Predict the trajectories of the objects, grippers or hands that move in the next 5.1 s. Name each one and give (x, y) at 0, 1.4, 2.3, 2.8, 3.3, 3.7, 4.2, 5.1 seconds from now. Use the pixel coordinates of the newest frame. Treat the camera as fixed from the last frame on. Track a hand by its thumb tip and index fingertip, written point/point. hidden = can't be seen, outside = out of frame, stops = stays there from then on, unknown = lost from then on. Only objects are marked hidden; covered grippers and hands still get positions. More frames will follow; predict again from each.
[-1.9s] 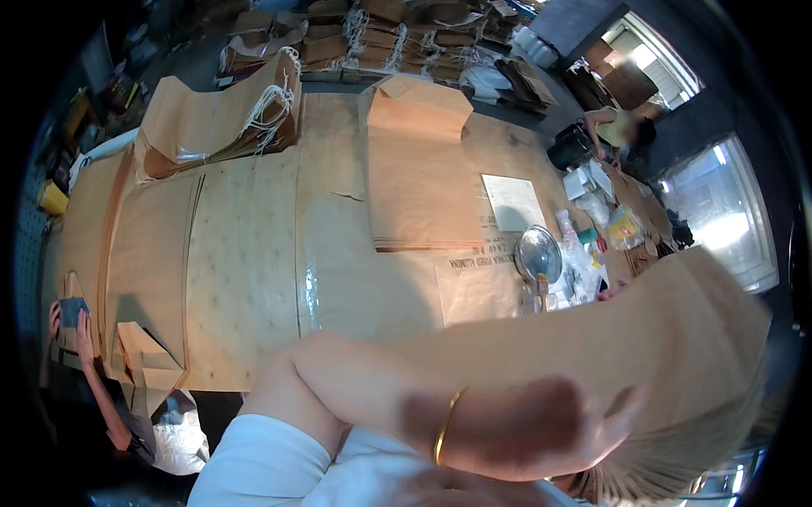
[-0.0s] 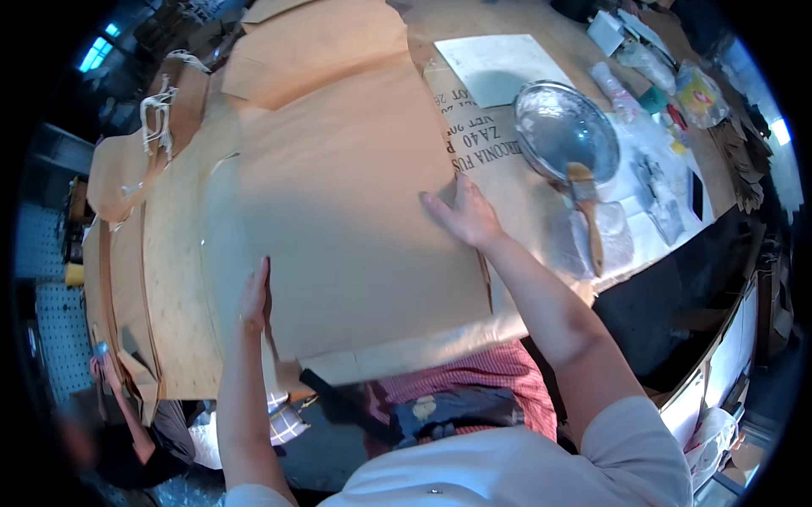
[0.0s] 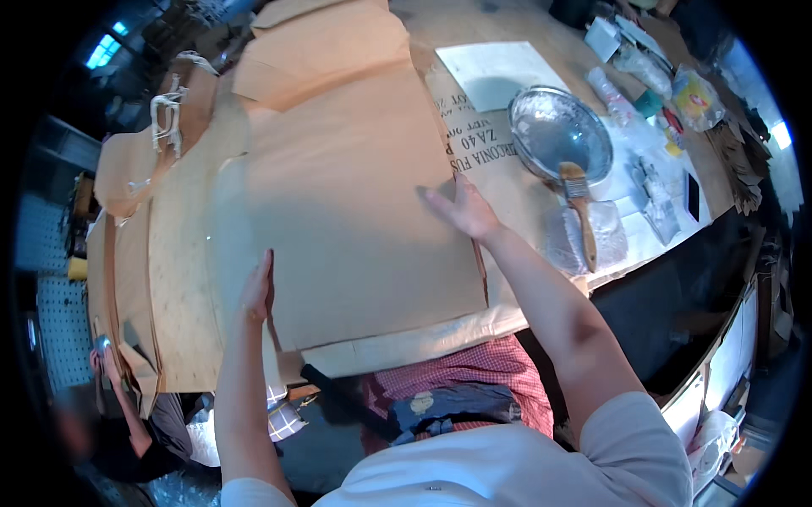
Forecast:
stack of brown paper bags: (358, 196) (388, 229) stops
bundle of white strings: hidden hidden (606, 477) (593, 468) (598, 462) (657, 454) (717, 430) (409, 374)
brown paper bag: (358, 190) (385, 224) stops
left hand: (267, 255)/(281, 260) (371, 408)/(365, 393) (396, 380)/(402, 368) (408, 364)/(414, 357) (420, 362)/(425, 357) (415, 369)/(414, 361) (539, 457)/(587, 340) (317, 483)/(342, 456)
right hand: (436, 191)/(455, 178) (517, 375)/(513, 360) (628, 444)/(629, 463) (619, 483)/(596, 506) (621, 474)/(620, 478) (673, 455)/(680, 451) unknown

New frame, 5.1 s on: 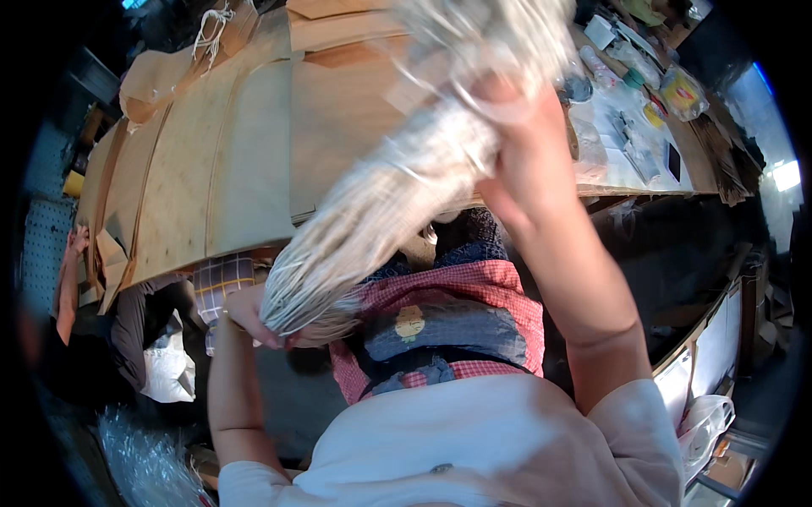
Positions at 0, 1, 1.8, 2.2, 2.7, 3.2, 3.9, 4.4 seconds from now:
bundle of white strings: (412, 177) (450, 271) (432, 272) stops
wooden-handled glue brush: hidden (569, 110) (581, 74) (573, 60) (376, 167) (379, 166) (524, 126) (590, 157)
left hand: (269, 351)/(308, 322) (352, 293)/(352, 265) (378, 276)/(382, 271) (360, 283)/(363, 284) (335, 247)/(331, 243) (341, 246)/(334, 241) (323, 251)/(324, 248) (349, 277)/(346, 273)
right hand: (477, 81)/(461, 39) (588, 153)/(573, 133) (576, 63)/(581, 82) (584, 34)/(577, 50) (376, 182)/(371, 160) (376, 174)/(378, 169) (538, 112)/(529, 117) (490, 228)/(478, 216)

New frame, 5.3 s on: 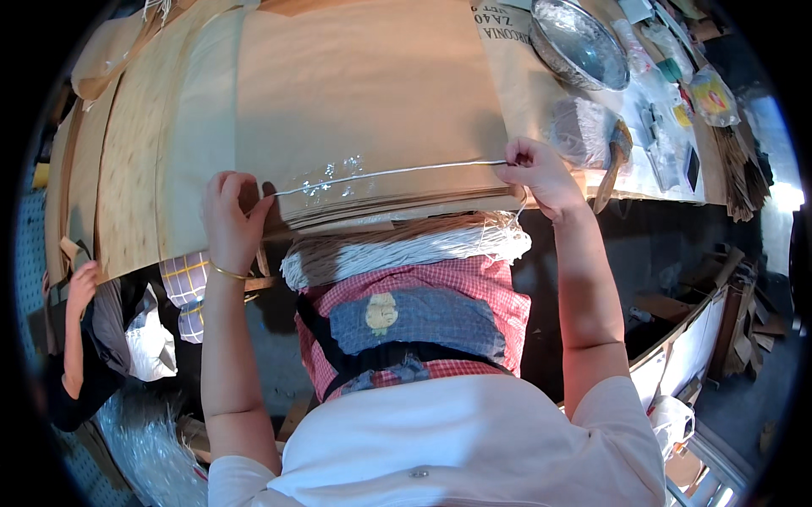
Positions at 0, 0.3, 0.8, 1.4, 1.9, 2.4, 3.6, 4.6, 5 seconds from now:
wooden-handled glue brush: (613, 165) (613, 165) (613, 165) (613, 165) (613, 165) (613, 165) (618, 163) (342, 180) (482, 159)
brown paper bag: (368, 82) (368, 82) (357, 89) (356, 92) (372, 81) (354, 120) (165, 144) stops
single white string: (387, 172) (383, 168) (342, 164) (219, 206) (219, 206) (233, 279) (217, 219) stops
left hand: (255, 188)/(251, 184) (269, 209)/(271, 193) (279, 204)/(276, 195) (362, 226)/(324, 165) (271, 208)/(247, 180) (249, 249)/(253, 246) (333, 292)/(336, 284) (313, 249)/(303, 240) (310, 254)/(303, 245)
right hand: (496, 171)/(510, 167) (494, 173)/(511, 165) (474, 155)/(479, 156) (370, 197)/(373, 148) (485, 166)/(513, 144) (516, 218)/(510, 198) (629, 193)/(617, 156) (321, 178)/(338, 181) (463, 147)/(483, 159)

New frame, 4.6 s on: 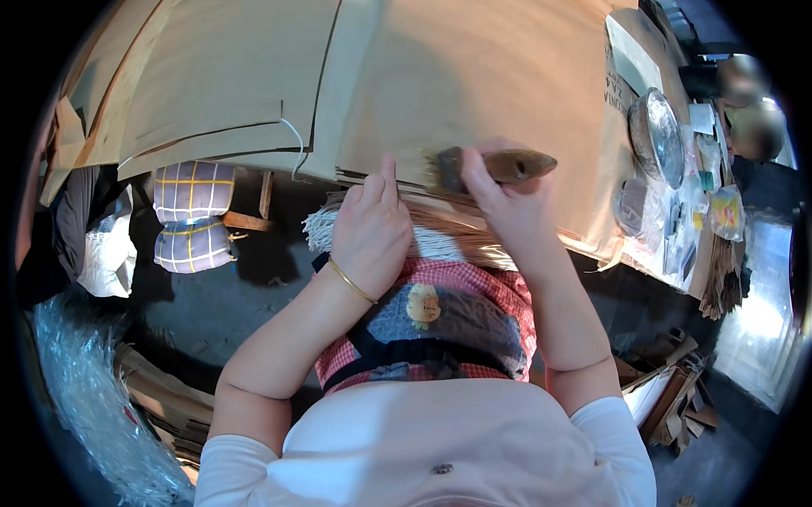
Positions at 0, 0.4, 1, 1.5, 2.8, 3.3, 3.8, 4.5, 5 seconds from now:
wooden-handled glue brush: (488, 169) (579, 204) (498, 183) (589, 198) (660, 226) stops
single white string: hidden hidden hidden hidden (484, 295) (479, 172) (481, 174) (473, 180) (528, 196)
left hand: (393, 217)/(383, 202) (385, 220)/(380, 207) (374, 218)/(368, 217) (367, 221)/(363, 223) (342, 276)/(363, 267) (359, 144)/(358, 143) (359, 146)/(359, 136) (381, 190)/(400, 159) (374, 141)/(368, 122)
right hand: (472, 156)/(476, 166) (571, 187)/(578, 203) (494, 176)/(497, 179) (588, 194)/(587, 199) (581, 309)/(576, 305) (574, 213)/(573, 211) (571, 220)/(579, 218) (563, 210)/(565, 206) (565, 183)/(575, 168)

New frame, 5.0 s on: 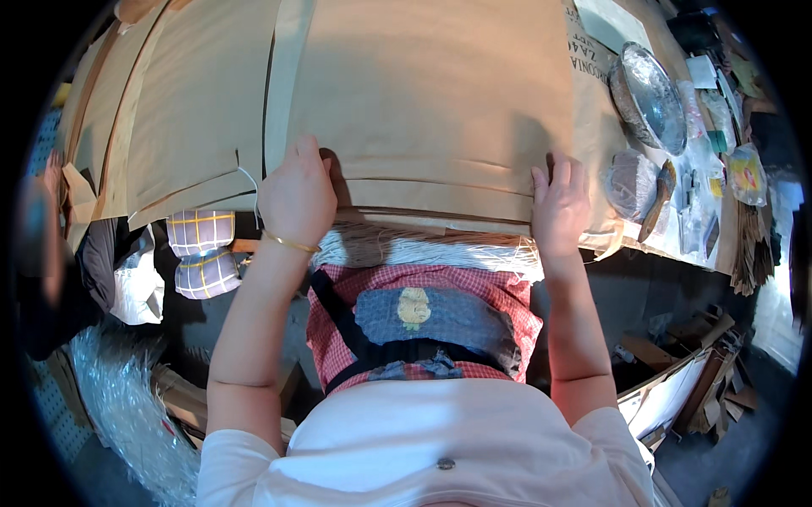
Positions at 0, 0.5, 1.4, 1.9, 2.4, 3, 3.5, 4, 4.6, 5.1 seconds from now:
wooden-handled glue brush: (660, 199) (660, 199) (660, 199) (660, 199) (666, 215) (677, 117) (695, 127) (404, 188) (502, 180) (587, 180)
brown paper bag: (434, 86) (444, 73) (187, 53) (202, 77) (225, 74) stops
single white string: (500, 189) (557, 199) (354, 174) (275, 175) (250, 174) stops
left hand: (324, 166)/(315, 151) (339, 193)/(302, 145) (115, 180)/(124, 194) (130, 207)/(123, 204) (378, 265)/(381, 255) (360, 268)/(363, 263) (330, 289)/(335, 280) (323, 244)/(317, 242) (325, 243)/(321, 238) (308, 241)/(307, 244)
right hand: (538, 169)/(545, 150) (533, 198)/(576, 178) (316, 127)/(301, 106) (463, 221)/(457, 209) (659, 230)/(665, 214) (672, 100)/(671, 119) (701, 103)/(692, 113) (388, 193)/(390, 172) (484, 169)/(492, 176) (594, 169)/(593, 177)

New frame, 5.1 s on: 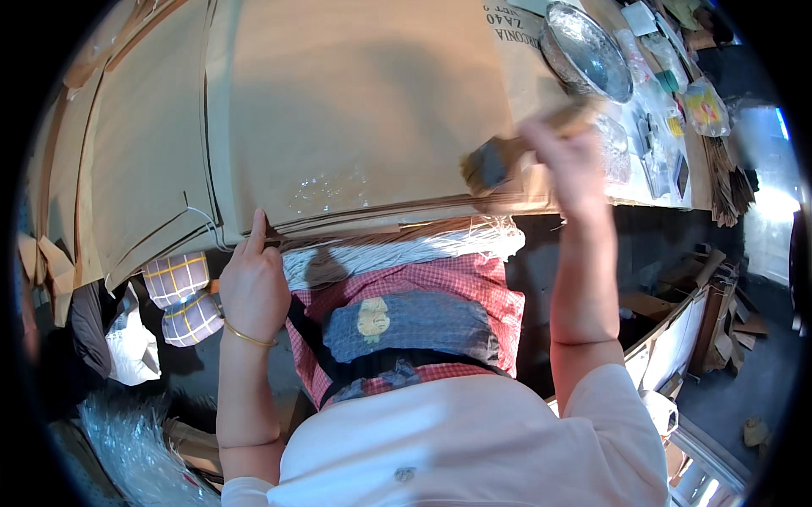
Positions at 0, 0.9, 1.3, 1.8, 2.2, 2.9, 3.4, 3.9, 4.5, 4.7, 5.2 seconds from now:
wooden-handled glue brush: (527, 146) (626, 165) (612, 158) (542, 173) (519, 162) (611, 144) stops
single white string: hidden (396, 315) hidden hidden hidden (351, 329) (411, 195) (389, 176) (382, 181) (375, 183) (521, 179)
left hand: (268, 269)/(268, 272) (283, 360)/(285, 351) (263, 272)/(259, 278) (275, 269)/(271, 271) (277, 267)/(272, 274) (293, 352)/(295, 349) (200, 236)/(208, 226) (247, 203)/(247, 191) (272, 229)/(285, 197) (286, 239)/(283, 204) (300, 211)/(284, 180)
right hand: (531, 132)/(532, 141) (481, 292)/(467, 287) (618, 185)/(606, 155) (530, 159)/(531, 167) (501, 153)/(510, 160) (570, 194)/(565, 164) (545, 198)/(538, 190) (499, 178)/(508, 175) (494, 178)/(503, 175) (484, 171)/(490, 171) (437, 161)/(440, 135)

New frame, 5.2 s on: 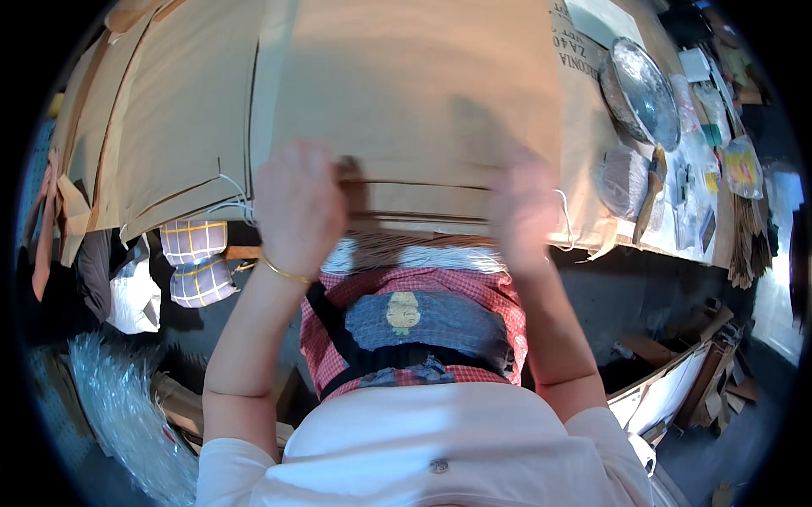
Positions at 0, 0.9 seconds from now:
brown paper bag: (419, 89) (408, 60)
left hand: (338, 198)/(327, 163) (276, 196)/(272, 205)
right hand: (485, 174)/(493, 148) (562, 212)/(557, 191)

